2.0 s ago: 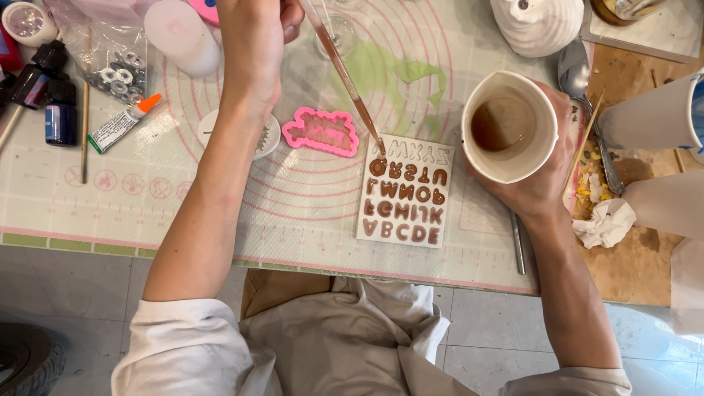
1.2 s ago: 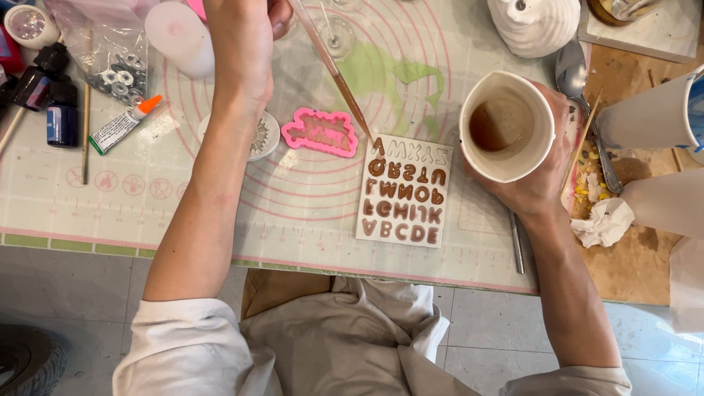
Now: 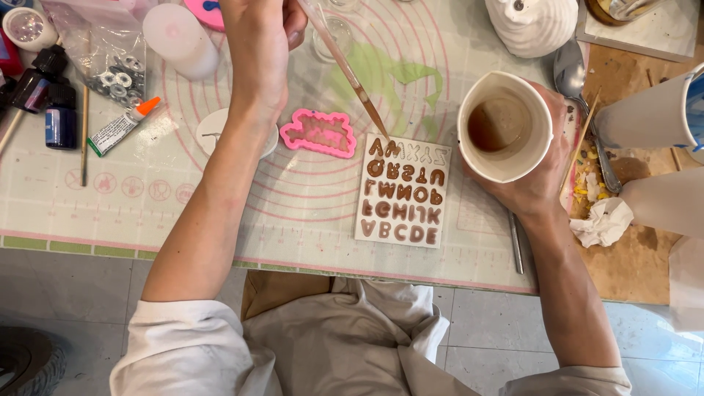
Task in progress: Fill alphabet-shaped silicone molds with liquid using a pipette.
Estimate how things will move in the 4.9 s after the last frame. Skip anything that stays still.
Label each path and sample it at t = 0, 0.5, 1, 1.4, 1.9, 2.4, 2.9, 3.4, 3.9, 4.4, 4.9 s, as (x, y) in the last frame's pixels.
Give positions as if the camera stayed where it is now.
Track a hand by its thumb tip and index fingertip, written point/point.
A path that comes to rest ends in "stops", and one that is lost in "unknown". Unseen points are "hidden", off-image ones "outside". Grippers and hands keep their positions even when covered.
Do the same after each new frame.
clear plastic pipette: (336, 53) (336, 50) (342, 52) (343, 52) (350, 56) (355, 59) (353, 57) (353, 55) (350, 57) (366, 66) (362, 60)
left hand: outside/(282, 23) outside/(291, 27) outside/(293, 32) outside/(294, 32) outside/(295, 35) outside/(320, 23) outside/(304, 29) outside/(313, 21) outside/(317, 18) outside/(337, 11) outside/(333, 13)

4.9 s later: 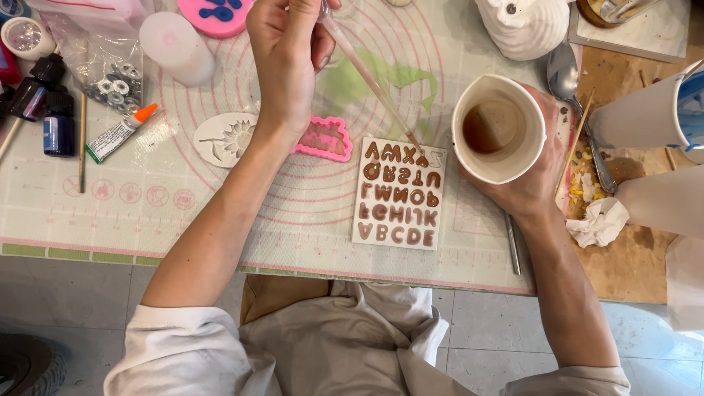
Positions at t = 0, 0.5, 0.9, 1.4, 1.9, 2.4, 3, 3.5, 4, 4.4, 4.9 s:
clear plastic pipette: (359, 64) (361, 60) (376, 71) (374, 68) (363, 52) (442, 124) (432, 107) (378, 75) (372, 71) (367, 66) (363, 64)
white paper cup of brown liquid: (498, 130) (498, 128) (499, 128) (499, 129) (499, 129) (489, 134) (491, 134) (531, 106) (521, 107) stops
left hand: outside/(329, 18) outside/(331, 19) outside/(354, 28) outside/(350, 26) outside/(302, 31) (442, 104)/(448, 108) (431, 93)/(434, 101) outside/(327, 33) (335, 4)/(351, 37) (328, 1)/(349, 39) outside/(342, 27)
right hand: (456, 148)/(505, 92) (456, 148)/(507, 93) (458, 147)/(505, 92) (458, 148)/(506, 88) (457, 148)/(502, 92) (448, 144)/(496, 89) (450, 142)/(498, 90) (476, 128)/(560, 72) (475, 128)/(539, 79) stops

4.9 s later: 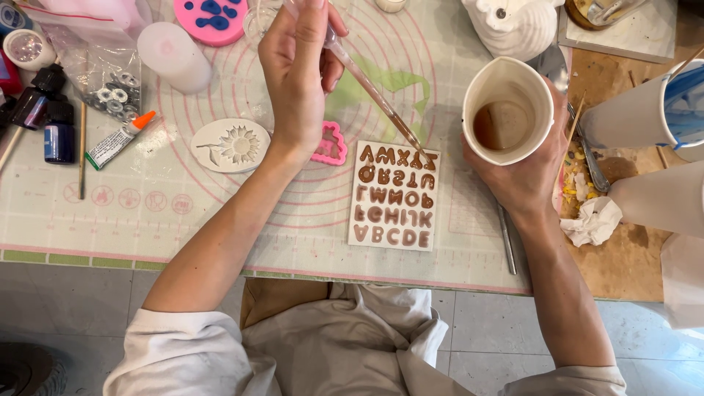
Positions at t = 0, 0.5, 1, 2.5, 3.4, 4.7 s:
clear plastic pipette: (354, 69) (359, 55) (355, 32) outside outside (473, 52)
white paper cup of brown liquid: (507, 111) (503, 118) (517, 98) (518, 66) (534, 68) (524, 97)
pink rectangular silicone mold: hidden hidden outside outside outside (142, 159)
white oval sunflower mold: (230, 145) (230, 145) (230, 145) (230, 145) (230, 145) (248, 65)
left hand: (312, 5)/(334, 34) outside/(305, 10) outside (0, 26)/outside outside (263, 104)/(231, 37)
right hand: (464, 133)/(522, 82) (462, 139)/(520, 85) (478, 120)/(540, 69) (471, 99)/(503, 58) (484, 100)/(521, 59) (472, 127)/(535, 55)

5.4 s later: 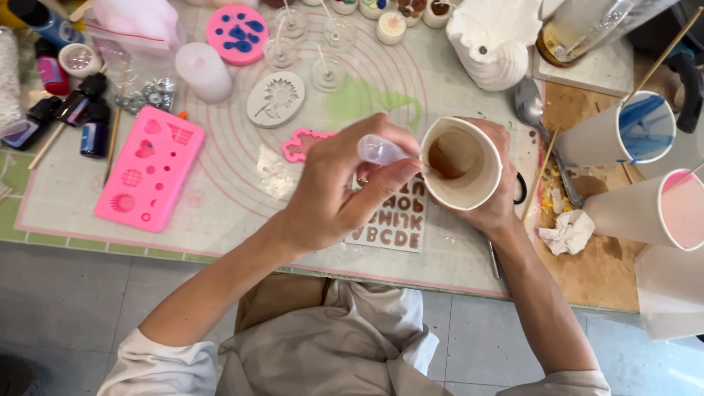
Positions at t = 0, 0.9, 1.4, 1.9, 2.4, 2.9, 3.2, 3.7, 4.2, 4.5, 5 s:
clear plastic pipette: (405, 162) (411, 161) (396, 152) (386, 125) (144, 64) (141, 63) (137, 64) (139, 63) (237, 49) (441, 88) (467, 62)
white paper cup of brown liquid: (461, 164) (450, 168) (452, 168) (466, 160) (471, 151) (472, 149) (472, 148) (473, 149) (475, 146) (482, 135) (494, 118)
left hand: (417, 169)/(417, 156) (387, 153)/(406, 139) (398, 144)/(401, 140) (379, 115)/(393, 111) (75, 31)/(118, 45) (84, 36)/(123, 51) (76, 38)/(118, 55) (76, 40)/(120, 55) (108, 7)/(171, 12) (450, 96)/(454, 57) (109, 68)/(89, 46)
right hand: (424, 174)/(461, 124) (424, 178)/(459, 125) (420, 176)/(458, 126) (427, 177)/(468, 123) (433, 173)/(471, 118) (432, 170)/(473, 115) (432, 172)/(476, 114) (435, 171)/(474, 118) (435, 168)/(476, 113) (444, 164)/(483, 113) (457, 149)/(484, 101)

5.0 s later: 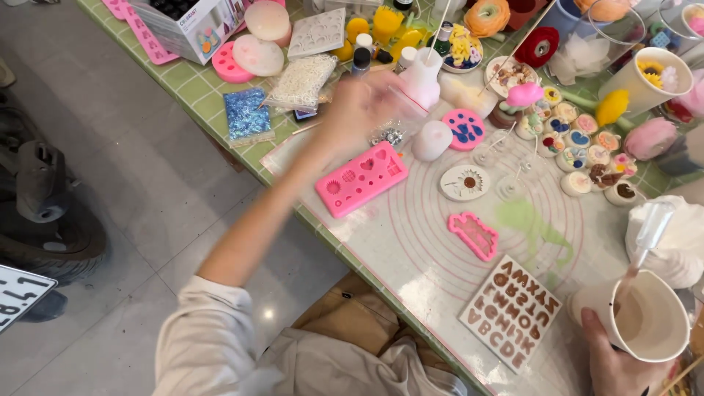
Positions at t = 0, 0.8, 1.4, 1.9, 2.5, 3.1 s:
clear plastic pipette: (638, 259) (623, 263) (618, 262) (629, 272) (612, 270) (625, 264)
white paper cup of brown liquid: (640, 315) (628, 323) (630, 321) (636, 329) stops
translucent round silicone mold: (259, 55) (259, 53) (420, 203) (420, 209) stops
left hand: (407, 109)/(409, 94) (260, 24)/(255, 18) (400, 195)/(397, 183) (493, 230)/(502, 199) (389, 211)/(393, 209) (387, 215)/(390, 211)
right hand: (588, 316)/(636, 296) (576, 320)/(630, 310) (575, 317)/(645, 311) (576, 322)/(629, 309) (572, 329)/(614, 307) (577, 326)/(614, 307)

